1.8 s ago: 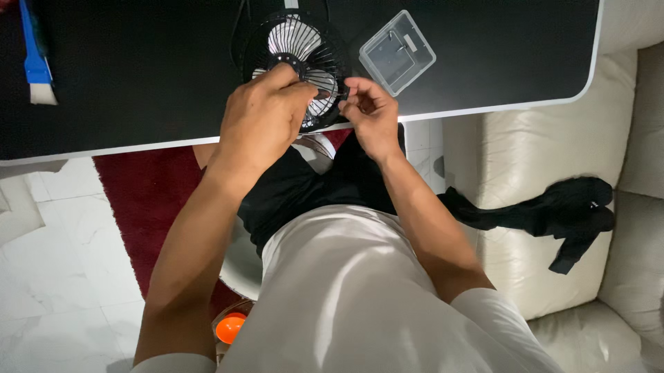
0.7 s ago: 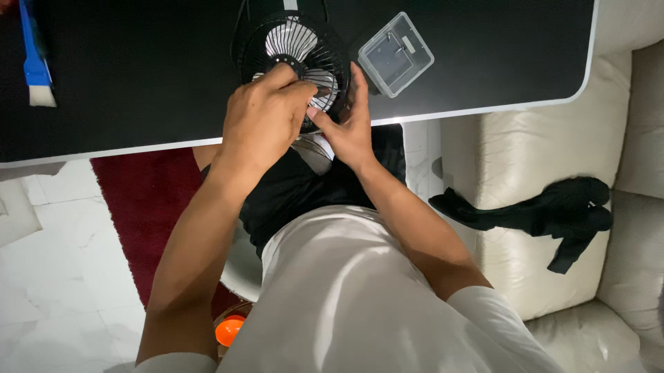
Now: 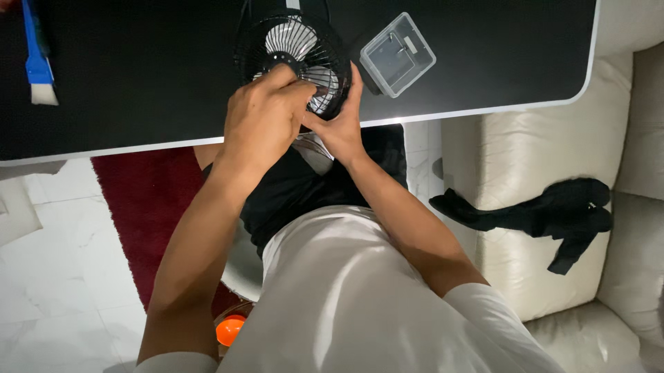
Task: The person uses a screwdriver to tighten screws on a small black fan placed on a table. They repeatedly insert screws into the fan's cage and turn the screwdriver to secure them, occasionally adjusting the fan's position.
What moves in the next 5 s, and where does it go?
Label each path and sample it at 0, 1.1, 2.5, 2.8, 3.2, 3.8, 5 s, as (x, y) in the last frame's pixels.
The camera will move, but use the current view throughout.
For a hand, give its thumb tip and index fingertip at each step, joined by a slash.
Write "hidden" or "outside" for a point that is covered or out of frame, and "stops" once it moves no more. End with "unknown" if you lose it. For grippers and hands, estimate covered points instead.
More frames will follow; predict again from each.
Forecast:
small red and black screwdriver: (320, 90) (306, 92) (292, 68) (311, 84) (317, 88) (318, 89) (325, 90)
left hand: (299, 101)/(311, 87) (291, 91)/(295, 84) (269, 78)/(272, 68) (292, 85)/(295, 77) (304, 90)/(307, 83) (303, 90)/(307, 85) (306, 101)/(315, 92)
right hand: (296, 112)/(344, 58) (314, 107)/(351, 58) (297, 132)/(358, 64) (295, 132)/(357, 64) stops

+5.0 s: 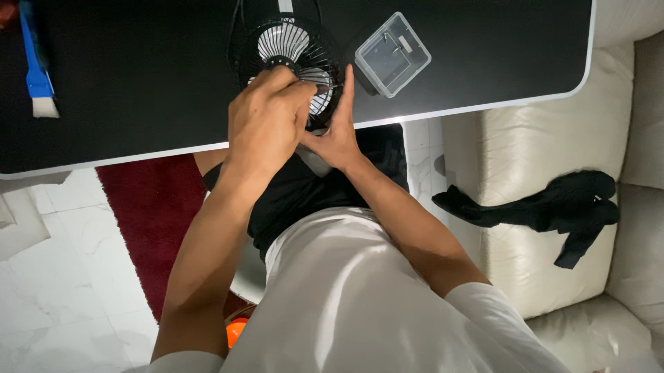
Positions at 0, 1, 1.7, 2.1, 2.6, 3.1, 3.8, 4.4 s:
small black desk fan: (287, 72) (287, 71) (287, 70) (286, 71) (286, 72) (291, 70) (279, 64) (272, 63)
small red and black screwdriver: (321, 89) (324, 87) (324, 88) (322, 88) (272, 54) (287, 70) (271, 60) (275, 59)
clear plastic container: (393, 55) (393, 55) (393, 55) (393, 55) (397, 49) (401, 41) stops
left hand: (302, 101)/(311, 92) (306, 101)/(312, 94) (307, 97)/(313, 90) (311, 95)/(312, 87) (259, 90)/(272, 75) (310, 136)/(292, 91) (282, 130)/(277, 81) (277, 129)/(280, 81)
right hand: (289, 132)/(354, 65) (294, 128)/(347, 69) (338, 97)/(348, 77) (339, 91)/(346, 81) (366, 85)/(367, 70) (391, 103)/(389, 97) (355, 96)/(352, 79) (344, 68)/(336, 57)

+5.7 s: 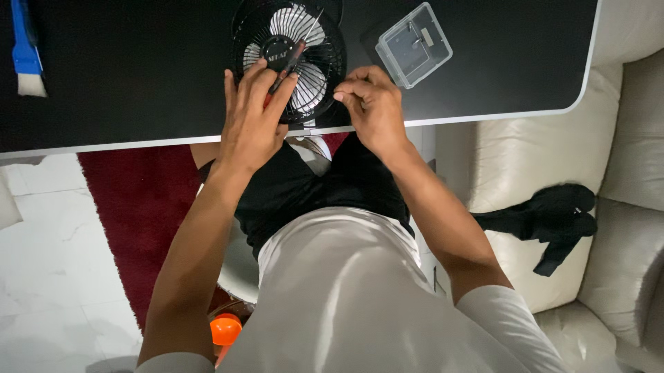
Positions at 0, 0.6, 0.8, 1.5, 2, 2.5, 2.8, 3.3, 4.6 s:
left hand: (285, 128)/(297, 80) (284, 130)/(296, 82) (284, 132)/(295, 82) (284, 132)/(293, 83) (285, 130)/(294, 80) (285, 128)/(297, 79) (286, 127)/(297, 78) (288, 127)/(295, 77) (277, 95)/(291, 37)
right hand: (338, 94)/(337, 88) (334, 98)/(334, 93) (333, 99)/(335, 93) (332, 99)/(333, 98) (336, 95)/(336, 91) (341, 92)/(338, 94) (340, 92)/(336, 92) (356, 90)/(351, 81) (358, 68)/(346, 55)

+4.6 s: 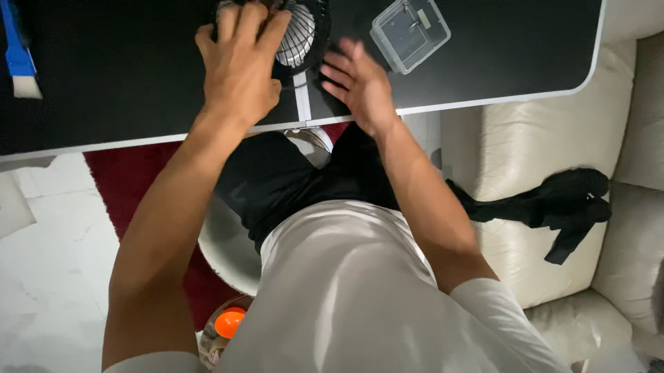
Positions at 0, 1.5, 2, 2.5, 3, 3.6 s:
small black desk fan: (276, 27) (332, 20) (299, 14) (287, 24) (290, 21) (285, 10)
left hand: (273, 76)/(285, 13) (311, 25)/outside outside/(250, 12) (255, 7)/outside outside outside/(229, 6)
right hand: (355, 47)/(344, 37) (367, 21)/outside outside outside (332, 44)/outside (341, 12)/outside

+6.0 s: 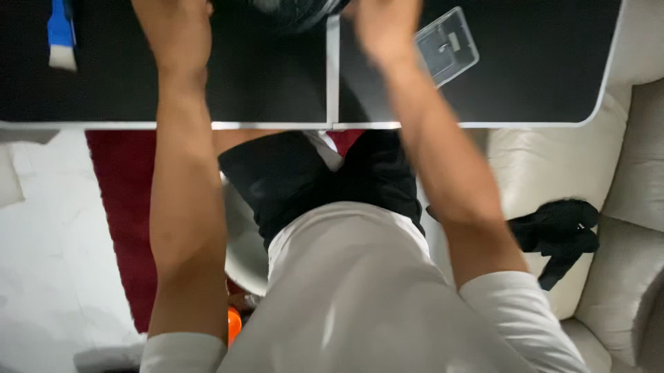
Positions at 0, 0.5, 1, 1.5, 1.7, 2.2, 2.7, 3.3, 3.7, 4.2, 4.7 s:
small black desk fan: (290, 8) (257, 25) (257, 22) (263, 22) (266, 19) (303, 47) stops
small red and black screwdriver: hidden outside outside outside outside (236, 10) (235, 16) (239, 13) stops
left hand: outside/(208, 12) (210, 17)/(192, 2) (220, 25)/(200, 14) (229, 30)/(206, 5) (244, 29)/outside (283, 74)/(246, 33) (280, 71)/(246, 34) stops
right hand: outside (301, 53)/(313, 8) (436, 18)/(436, 11) (466, 20)/(460, 11) (470, 16)/(464, 19) (388, 51)/(386, 51) (372, 80)/(371, 74) (368, 78)/(364, 75) (363, 78)/(362, 76) (365, 79)/(368, 72) (365, 74)/(378, 61)

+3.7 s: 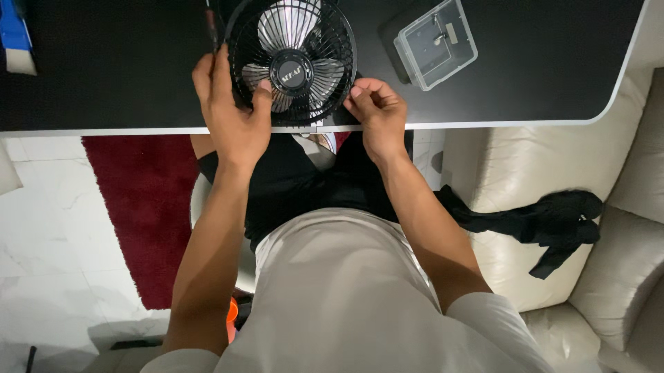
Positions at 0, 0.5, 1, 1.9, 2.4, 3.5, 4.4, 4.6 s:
left hand: (265, 85)/(224, 46) (266, 82)/(226, 44) (267, 84)/(226, 45) (277, 85)/(232, 46) stops
right hand: (356, 87)/(354, 85) (357, 88)/(361, 81) (356, 86)/(370, 73) (356, 83)/(356, 76) stops

